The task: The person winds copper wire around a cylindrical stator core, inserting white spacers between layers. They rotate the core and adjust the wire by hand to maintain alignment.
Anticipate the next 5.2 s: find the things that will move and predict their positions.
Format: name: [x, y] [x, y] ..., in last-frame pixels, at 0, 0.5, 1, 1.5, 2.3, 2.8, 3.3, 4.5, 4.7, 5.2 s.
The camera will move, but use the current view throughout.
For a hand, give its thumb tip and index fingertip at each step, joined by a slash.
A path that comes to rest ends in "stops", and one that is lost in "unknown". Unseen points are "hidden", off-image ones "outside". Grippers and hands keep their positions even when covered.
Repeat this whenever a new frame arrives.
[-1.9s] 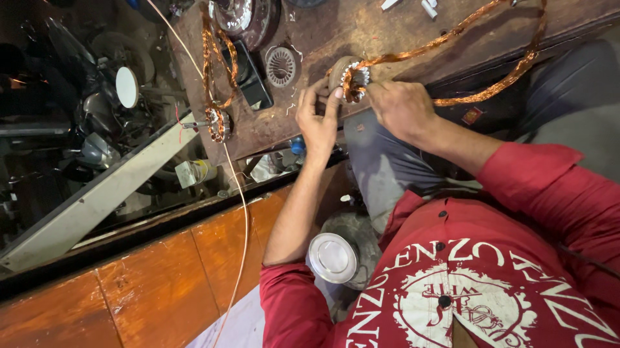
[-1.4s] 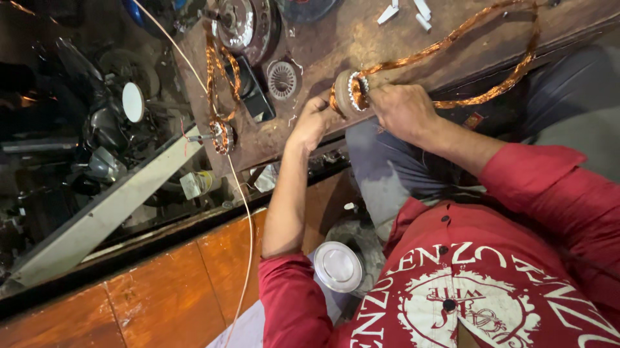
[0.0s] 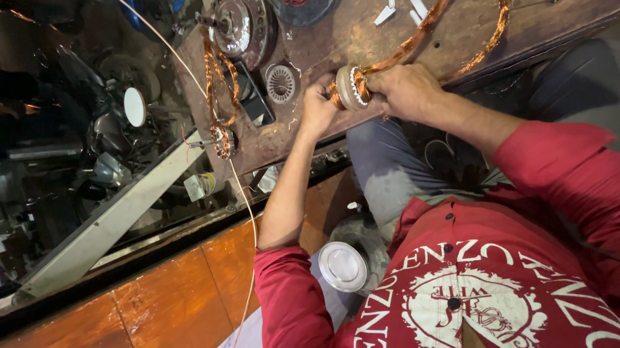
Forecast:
copper wire coil: [417, 39] [408, 42] [429, 42] [428, 21] [443, 44] [459, 58] [449, 55] [432, 56] stops
left hand: [349, 92]/[346, 79] [344, 97]/[348, 81] [340, 94]/[341, 75] [336, 97]/[334, 76] [339, 95]/[335, 82] [342, 97]/[338, 82] [338, 98]/[335, 92] [333, 99]/[337, 83] [333, 99]/[326, 88] [342, 110]/[347, 81]
right hand: [379, 102]/[377, 92] [378, 103]/[370, 90] [377, 110]/[373, 95] [373, 83]/[362, 66] [374, 93]/[367, 75] [387, 94]/[380, 83] [372, 93]/[364, 77] [383, 103]/[369, 91] [381, 101]/[368, 87] [378, 103]/[371, 85]

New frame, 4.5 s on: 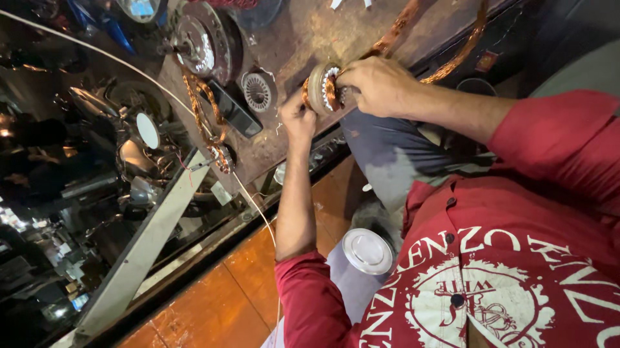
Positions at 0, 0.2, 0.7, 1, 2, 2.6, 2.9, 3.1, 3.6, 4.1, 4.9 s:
cylindrical stator core: [325, 89] [323, 87] [325, 83] [324, 80] [325, 78] [326, 75] [324, 85] [327, 86] [324, 90] stops
copper wire coil: [399, 26] [396, 28] [395, 27] [396, 26] [389, 14] [398, 21] [393, 29] [396, 31] [402, 48] [396, 54] [400, 39]
left hand: [311, 98]/[310, 81] [310, 99]/[301, 89] [320, 110]/[315, 81] [315, 105]/[313, 85] [317, 101]/[321, 93] [317, 94]/[323, 85] [318, 98]/[323, 91] [320, 101]/[324, 95] [313, 103]/[317, 94] [309, 102]/[315, 98] [324, 100]/[324, 91]
right hand: [358, 93]/[341, 84] [355, 93]/[338, 81] [352, 96]/[339, 79] [361, 95]/[352, 74] [358, 80]/[336, 70] [352, 83]/[343, 77] [362, 89]/[344, 79] [351, 95]/[346, 90] [351, 95]/[347, 87] [347, 94]/[346, 89] [344, 93]/[338, 80]

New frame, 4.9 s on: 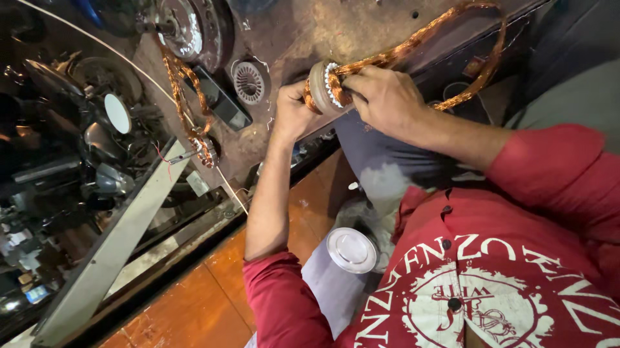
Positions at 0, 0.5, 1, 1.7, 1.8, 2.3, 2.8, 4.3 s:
cylindrical stator core: [327, 88] [329, 91] [331, 95] [331, 95] [332, 96] [334, 95] [335, 94] [334, 99]
copper wire coil: [412, 43] [409, 45] [403, 44] [392, 37] [391, 37] [383, 40] [379, 35] [386, 36]
right hand: [351, 96]/[345, 82] [352, 98]/[348, 85] [357, 97]/[355, 85] [359, 98]/[354, 87] [358, 98]/[353, 88] [364, 96]/[356, 83] stops

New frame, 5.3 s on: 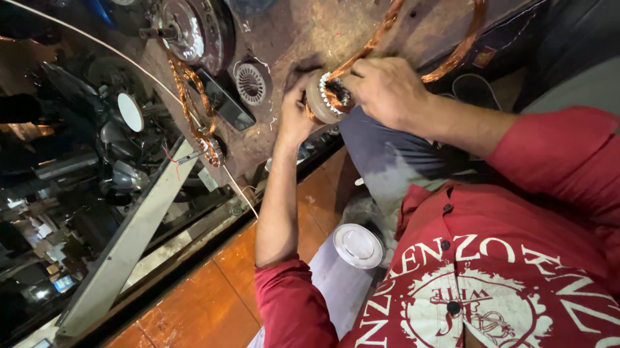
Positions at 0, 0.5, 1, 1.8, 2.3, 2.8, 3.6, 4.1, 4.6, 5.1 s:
copper wire coil: [383, 31] [374, 50] [372, 50] [396, 28] [387, 34] [399, 39] [401, 42] [424, 50] [415, 47] [428, 42]
left hand: [330, 96]/[322, 70] [326, 90]/[324, 67] [327, 90]/[324, 64] [324, 92]/[319, 67] [324, 97]/[319, 69] [323, 104]/[318, 72] [321, 98]/[315, 66] [321, 102]/[315, 72] [325, 98]/[317, 69] [323, 81]/[314, 61]
right hand: [362, 103]/[353, 87] [355, 30]/outside [343, 2]/outside [350, 93]/[334, 78] [348, 96]/[336, 84] [352, 95]/[338, 85] [363, 94]/[346, 75] [359, 93]/[340, 64] [346, 97]/[328, 75] [347, 89]/[331, 68]

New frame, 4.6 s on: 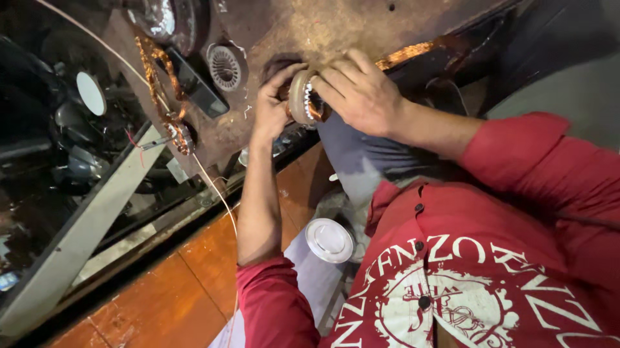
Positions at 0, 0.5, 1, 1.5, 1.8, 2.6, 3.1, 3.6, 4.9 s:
cylindrical stator core: [307, 97] [313, 87] [308, 83] [316, 92] [314, 93] [333, 83] [315, 82] [326, 76] [306, 66]
copper wire coil: [402, 55] [414, 51] [404, 37] [407, 79] [376, 122] [365, 90] [363, 110] [378, 108] [358, 114]
left hand: [310, 98]/[304, 69] [309, 81]/[301, 60] [302, 97]/[301, 90] [306, 99]/[306, 88] [302, 102]/[300, 91] [321, 93]/[320, 84] [314, 101]/[303, 77] [310, 82]/[311, 65] [296, 73]/[300, 63]
right hand: [333, 100]/[316, 77] [333, 92]/[319, 69] [333, 95]/[322, 82] [332, 96]/[331, 87] [354, 93]/[329, 83] [347, 88]/[348, 78] [372, 75]/[341, 63] [347, 78]/[334, 62] [339, 70]/[334, 31]

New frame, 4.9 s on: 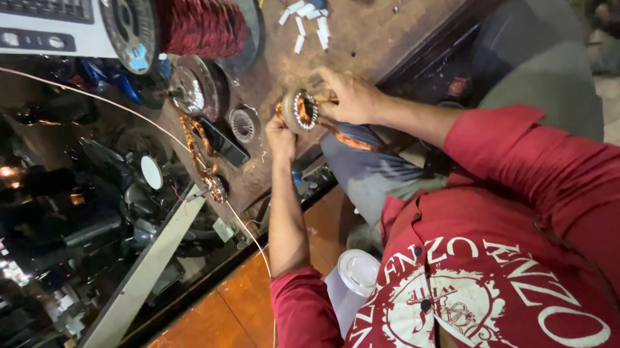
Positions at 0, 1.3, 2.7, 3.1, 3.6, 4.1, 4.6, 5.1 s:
right hand: [321, 106]/[311, 77] [322, 111]/[318, 100] [327, 105]/[324, 93] [329, 108]/[326, 98] [327, 107]/[327, 99] [330, 105]/[329, 98] [325, 110]/[327, 100] [325, 105]/[323, 96]

